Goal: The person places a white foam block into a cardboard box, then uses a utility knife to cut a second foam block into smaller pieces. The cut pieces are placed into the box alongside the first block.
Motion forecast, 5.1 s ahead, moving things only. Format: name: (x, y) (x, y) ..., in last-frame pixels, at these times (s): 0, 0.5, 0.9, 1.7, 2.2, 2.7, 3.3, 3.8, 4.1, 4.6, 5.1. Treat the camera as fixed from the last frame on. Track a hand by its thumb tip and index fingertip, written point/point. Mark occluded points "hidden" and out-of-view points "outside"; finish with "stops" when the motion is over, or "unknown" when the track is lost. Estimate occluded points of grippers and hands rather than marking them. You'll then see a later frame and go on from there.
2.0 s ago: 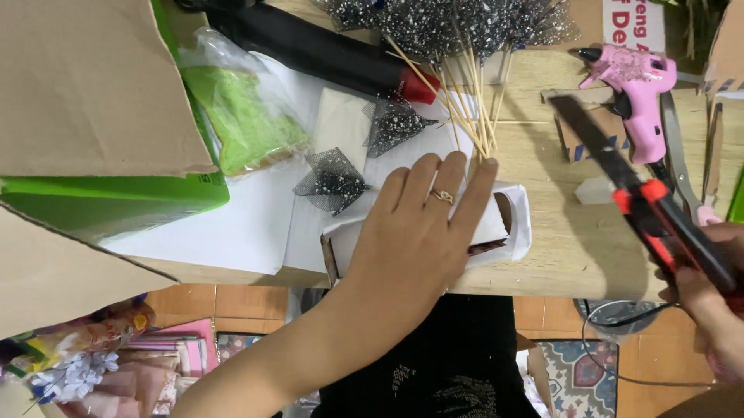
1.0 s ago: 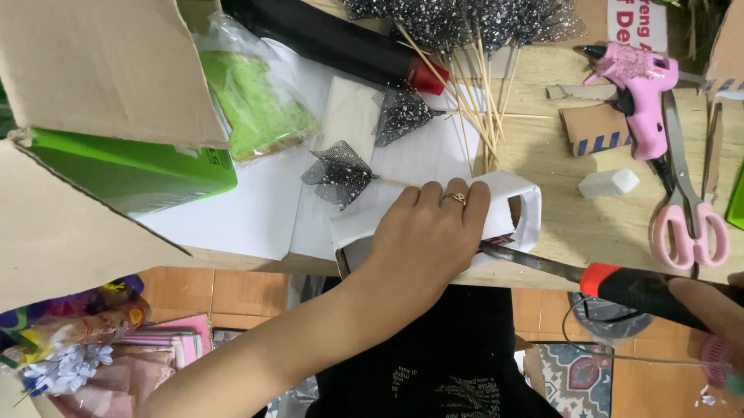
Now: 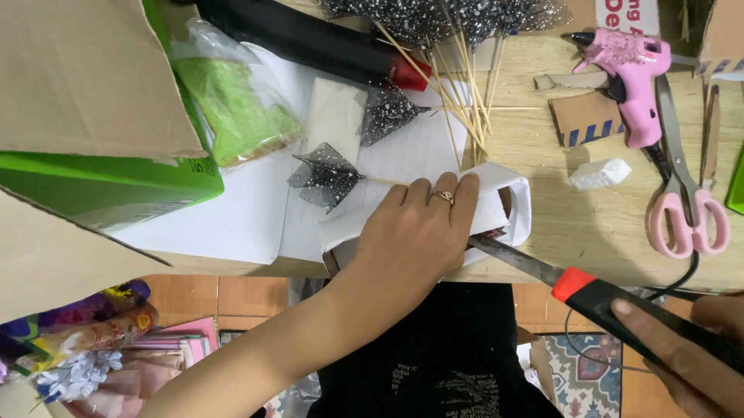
white paper-covered cardboard box: (442, 223) (444, 224) (441, 225) (441, 225) (435, 231) (478, 248) (509, 269) (517, 268) (514, 268) (523, 273) (520, 274)
red and black utility knife: (599, 300) (587, 295) (588, 297) (725, 224) (555, 189) (623, 179) stops
white foam block: (488, 211) (488, 210) (487, 211) (481, 205) (494, 220) (511, 232) (517, 221) (524, 221) (533, 220) (551, 241) (551, 223)
left hand: (441, 204)/(462, 177) (425, 220)/(460, 183) (405, 241)/(456, 188) (455, 233)/(454, 185) (446, 222)/(471, 193) (493, 241)/(480, 173) (490, 230)/(465, 161) (504, 217)/(491, 153) (512, 219)/(505, 154) (512, 214)/(504, 154) (515, 213)/(507, 157)
right hand: (659, 361)/(616, 302) (640, 345)/(610, 287) (620, 346)/(605, 266) (688, 255)/(694, 194) (557, 224)/(561, 204) (515, 240)/(528, 205) (530, 228)/(571, 159) (520, 234)/(543, 189) (523, 233)/(551, 204) (559, 252)/(583, 222) (568, 236)/(562, 222)

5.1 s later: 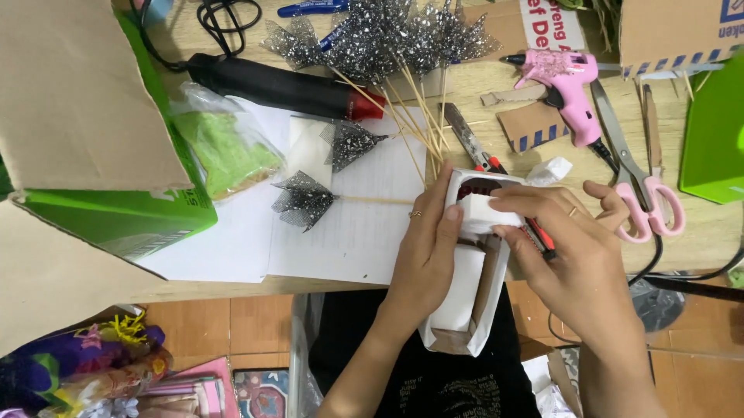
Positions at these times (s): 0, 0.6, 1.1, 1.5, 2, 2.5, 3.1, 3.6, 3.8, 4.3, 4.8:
white paper-covered cardboard box: (471, 262) (709, 326) outside outside outside (627, 333) (541, 266) (447, 174) (459, 184) (465, 202) (471, 193)
white foam block: (488, 214) outside outside outside outside (644, 294) (554, 218) (460, 114) (469, 134) (473, 162) (477, 151)
left hand: (455, 209)/(450, 163) (706, 248)/(713, 203) outside outside outside (662, 291)/(685, 223) (529, 212)/(538, 151) (422, 108)/(430, 69) (439, 116)/(441, 75) (433, 142)/(437, 101) (450, 137)/(444, 93)
right hand: (504, 223)/(496, 212) outside outside outside outside (662, 272)/(688, 232) (526, 220)/(596, 162) (430, 124)/(500, 72) (442, 143)/(470, 112) (449, 164)/(477, 132) (458, 167)/(473, 126)

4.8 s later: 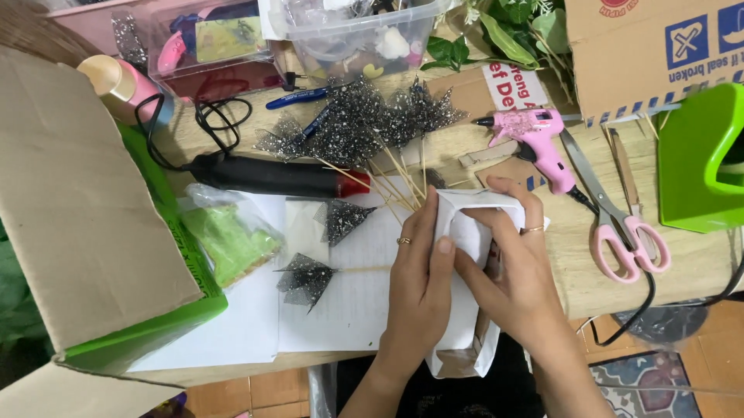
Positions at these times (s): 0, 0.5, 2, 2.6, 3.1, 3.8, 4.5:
white paper-covered cardboard box: (470, 282) (463, 280) (465, 285) (438, 281) (450, 288) (464, 292) (470, 285)
white foam block: (470, 238) (458, 240) (462, 243) (434, 238) (447, 244) (463, 253) (465, 243)
small white foam piece: (542, 230) (542, 230) (542, 230) (542, 230) (532, 220) (482, 233) (480, 227)
left hand: (442, 240)/(432, 191) (425, 244)/(414, 192) (440, 250)/(423, 203) (410, 241)/(390, 203) (430, 244)/(410, 208) (461, 255)/(430, 207) (463, 251)/(432, 200)
right hand: (455, 253)/(463, 216) (481, 266)/(501, 189) (501, 242)/(467, 212) (557, 243)/(547, 205) (545, 233)/(540, 207) (494, 246)/(492, 231) (487, 237)/(488, 230)

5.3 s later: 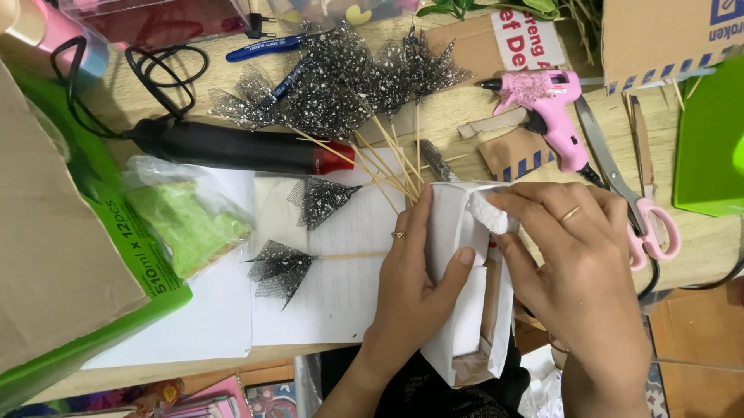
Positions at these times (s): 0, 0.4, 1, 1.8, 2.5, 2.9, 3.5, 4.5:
white paper-covered cardboard box: (467, 284) (467, 283) (443, 263) (462, 268) (560, 228) (389, 170) (467, 184) (507, 251)
white foam block: (471, 236) (461, 237) (441, 213) (458, 219) (577, 188) (390, 117) (467, 134) (523, 221)
small white foam piece: (489, 212) (470, 207) (565, 216) (564, 206) (564, 206) (564, 206) (564, 209) (579, 213)
left hand: (465, 251)/(427, 183) (446, 242)/(415, 187) (402, 224)/(400, 177) (418, 242)/(411, 185) (494, 285)/(476, 210) (388, 237)/(356, 182) (439, 248)/(414, 187) (460, 287)/(460, 228)
right hand: (502, 228)/(489, 197) (482, 216)/(473, 199) (567, 220)/(596, 187) (530, 285)/(515, 210) (580, 254)/(622, 180) (605, 216)/(609, 192) (529, 232)/(557, 182) (555, 235)/(582, 211)

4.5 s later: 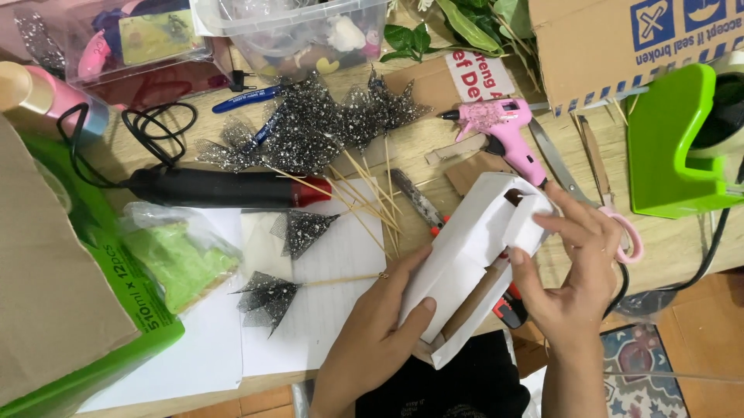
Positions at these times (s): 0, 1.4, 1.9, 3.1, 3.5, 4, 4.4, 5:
white paper-covered cardboard box: (477, 265) (476, 258) (397, 259) (391, 260) stops
red and black utility knife: (442, 225) (442, 225) (442, 225) (468, 252) (530, 259) (546, 321) (525, 321) (525, 320)
white foam block: (491, 236) (491, 224) (410, 216) (406, 223) stops
small white foam piece: (529, 224) (590, 224) (518, 235) (447, 278) (451, 273) (479, 263) (482, 259) (481, 256)
left hand: (431, 300)/(430, 246) (422, 291)/(420, 242) (351, 291)/(355, 256) (490, 359)/(495, 337) (460, 304)/(450, 261) (486, 276)/(472, 239) (493, 275)/(475, 241) (494, 273)/(474, 241)
right hand: (515, 246)/(536, 222) (591, 235)/(616, 210) (529, 244)/(540, 240) (478, 275)/(481, 236) (526, 300)/(545, 267) (542, 344)/(553, 312) (532, 363)/(534, 319) (537, 369)/(536, 314)

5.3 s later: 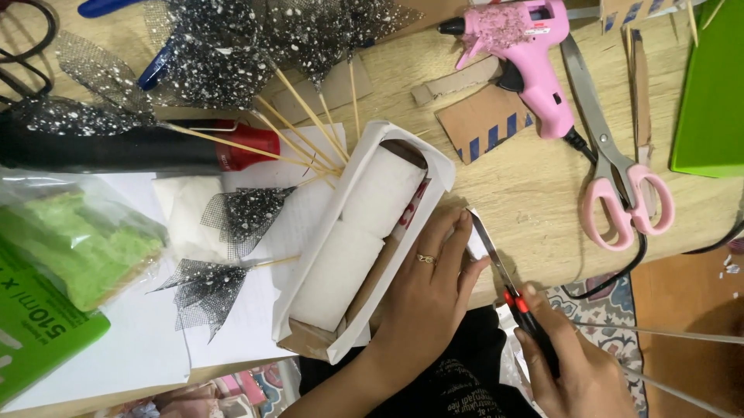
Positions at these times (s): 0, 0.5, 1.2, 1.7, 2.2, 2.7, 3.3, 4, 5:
red and black utility knife: (520, 307) (505, 287) (512, 312) (503, 296) (517, 314) (514, 303) (500, 276) (502, 273) (531, 294)
small white foam piece: (478, 237) (479, 235) (483, 240) (483, 242) (486, 242) (485, 238) (485, 235) (486, 238) (449, 222)
left hand: (492, 259)/(470, 218) (487, 257)/(468, 221) (487, 260)/(476, 225) (486, 260)/(475, 227) (494, 265)/(471, 221) (492, 262)/(471, 225) (488, 260)/(467, 221) (488, 265)/(470, 233) (475, 263)/(475, 217)
right hand: (523, 342)/(527, 289) (513, 321)/(513, 274) (514, 346)/(519, 302) (504, 329)/(509, 279) (517, 345)/(526, 295) (516, 337)/(524, 288) (504, 309)/(507, 258) (505, 308)/(511, 253) (527, 307)/(526, 269)

